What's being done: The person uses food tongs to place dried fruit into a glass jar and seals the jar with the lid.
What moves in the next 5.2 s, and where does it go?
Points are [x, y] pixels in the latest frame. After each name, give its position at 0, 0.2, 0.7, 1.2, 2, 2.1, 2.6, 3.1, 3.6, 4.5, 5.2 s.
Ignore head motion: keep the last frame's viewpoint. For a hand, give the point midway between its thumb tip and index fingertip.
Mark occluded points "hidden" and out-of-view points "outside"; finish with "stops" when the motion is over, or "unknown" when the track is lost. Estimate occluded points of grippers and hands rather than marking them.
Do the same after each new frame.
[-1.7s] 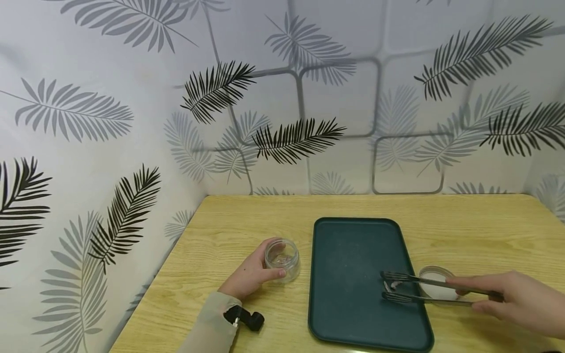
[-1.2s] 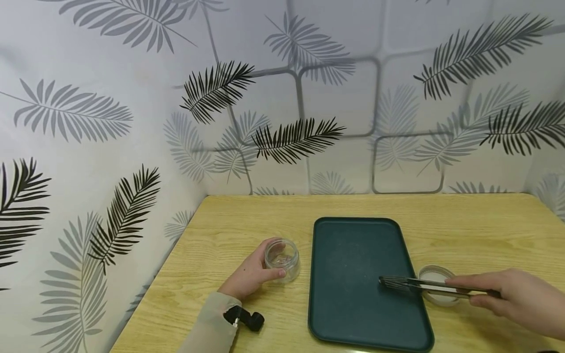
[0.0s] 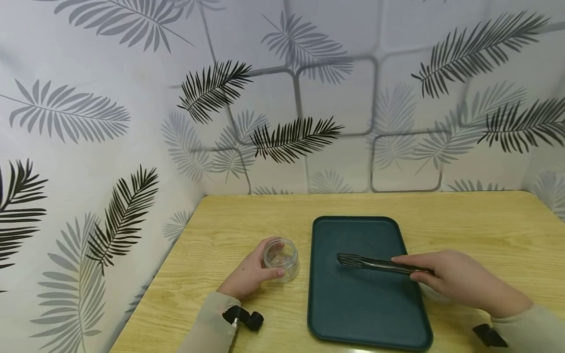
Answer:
metal food tongs: [397, 267] [395, 266] [390, 265] [391, 264] [367, 250] [359, 249] [337, 248] [389, 257] [403, 266] [394, 261] [392, 258]
pale strip of dried fruit: hidden [345, 270] [342, 268] [347, 269] [350, 267] [350, 267] [350, 267] [350, 267] [350, 267] [347, 259] [331, 248]
right hand: [392, 261] [388, 262] [385, 263] [385, 261] [363, 249] [355, 248] [337, 246] [383, 253] [397, 257] [389, 260] [389, 255]

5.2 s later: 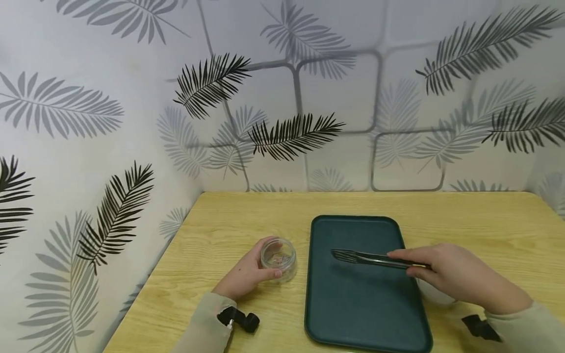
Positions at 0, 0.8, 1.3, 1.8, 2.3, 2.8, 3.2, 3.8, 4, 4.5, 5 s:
metal food tongs: [393, 261] [368, 246] [342, 248] [337, 252] [347, 255] [370, 248] [415, 239] [483, 249] [491, 252] [496, 263] [496, 262]
pale strip of dried fruit: [330, 249] [311, 236] [286, 242] hidden hidden hidden hidden hidden hidden hidden hidden
right hand: [389, 257] [359, 242] [335, 242] [330, 245] [340, 246] [364, 237] [403, 229] [468, 241] [476, 245] [477, 260] [452, 247]

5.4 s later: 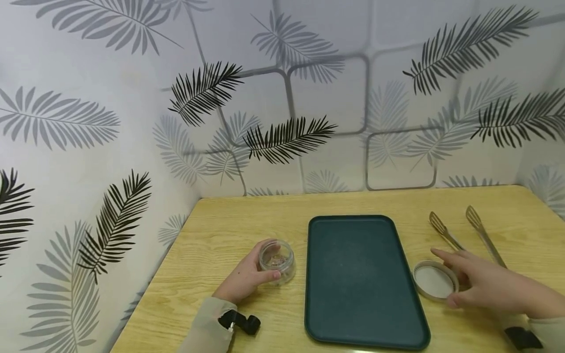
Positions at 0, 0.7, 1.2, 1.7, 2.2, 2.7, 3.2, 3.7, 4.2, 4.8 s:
white round jar lid: [435, 280] [437, 272] [426, 265] [420, 265] [370, 246] [303, 254] [283, 258] stops
right hand: [425, 266] [424, 265] [410, 257] [399, 251] [358, 238] [298, 249] [281, 252] stops

